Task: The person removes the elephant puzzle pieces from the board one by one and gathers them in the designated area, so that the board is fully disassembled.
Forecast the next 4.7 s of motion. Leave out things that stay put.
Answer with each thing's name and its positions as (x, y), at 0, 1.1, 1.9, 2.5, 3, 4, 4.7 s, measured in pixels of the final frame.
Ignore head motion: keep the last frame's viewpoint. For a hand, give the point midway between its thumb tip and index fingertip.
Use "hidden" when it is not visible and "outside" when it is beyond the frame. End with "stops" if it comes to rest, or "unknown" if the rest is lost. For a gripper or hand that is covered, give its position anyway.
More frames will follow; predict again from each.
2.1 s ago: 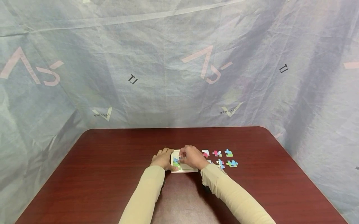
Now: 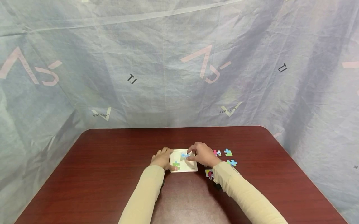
light blue puzzle piece: (185, 156) (200, 155) (219, 166) (223, 174) stops
right hand: (189, 157) (205, 156) (223, 167) (226, 175) (226, 174) (199, 160) (181, 166)

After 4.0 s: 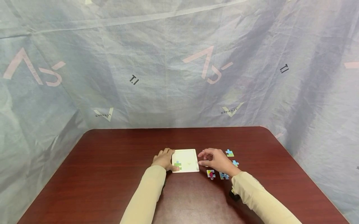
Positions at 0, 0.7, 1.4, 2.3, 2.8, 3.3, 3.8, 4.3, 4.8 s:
green puzzle piece: (178, 166) (178, 166) (178, 165) (178, 165) (180, 163) (180, 162) (186, 160) (196, 159) (212, 161)
right hand: (201, 160) (182, 166) (184, 166) (184, 166) (184, 164) (184, 163) (190, 163) (201, 161) (216, 162)

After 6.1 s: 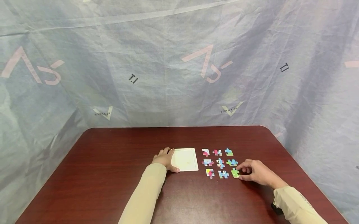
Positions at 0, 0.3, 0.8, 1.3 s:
right hand: (239, 175) (239, 174) (237, 163) (231, 156)

